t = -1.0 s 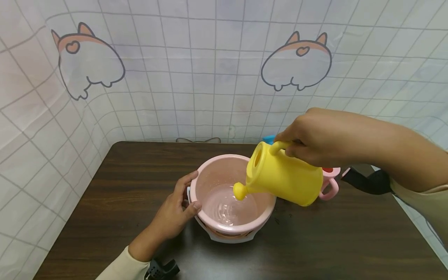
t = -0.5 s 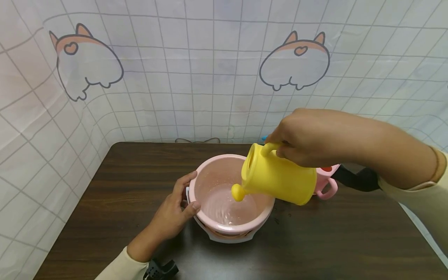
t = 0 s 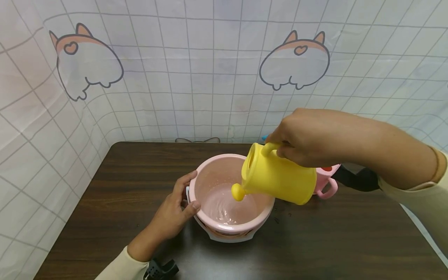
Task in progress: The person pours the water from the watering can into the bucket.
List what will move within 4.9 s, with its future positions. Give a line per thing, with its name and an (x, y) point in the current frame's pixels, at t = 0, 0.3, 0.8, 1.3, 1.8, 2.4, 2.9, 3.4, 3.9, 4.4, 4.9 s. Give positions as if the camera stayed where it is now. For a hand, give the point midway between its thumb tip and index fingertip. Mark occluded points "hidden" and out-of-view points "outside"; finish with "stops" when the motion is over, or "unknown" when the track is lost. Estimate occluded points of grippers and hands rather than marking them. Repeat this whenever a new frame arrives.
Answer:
yellow watering can: (280, 174) (281, 174) (286, 174) (297, 179) (302, 186) (308, 187) (336, 170) (361, 158) (377, 156) (374, 160) (366, 164)
right hand: (272, 155) (274, 155) (284, 151) (312, 162) (328, 174) (337, 188) (363, 176) (384, 169) (396, 166) (387, 168) (384, 172)

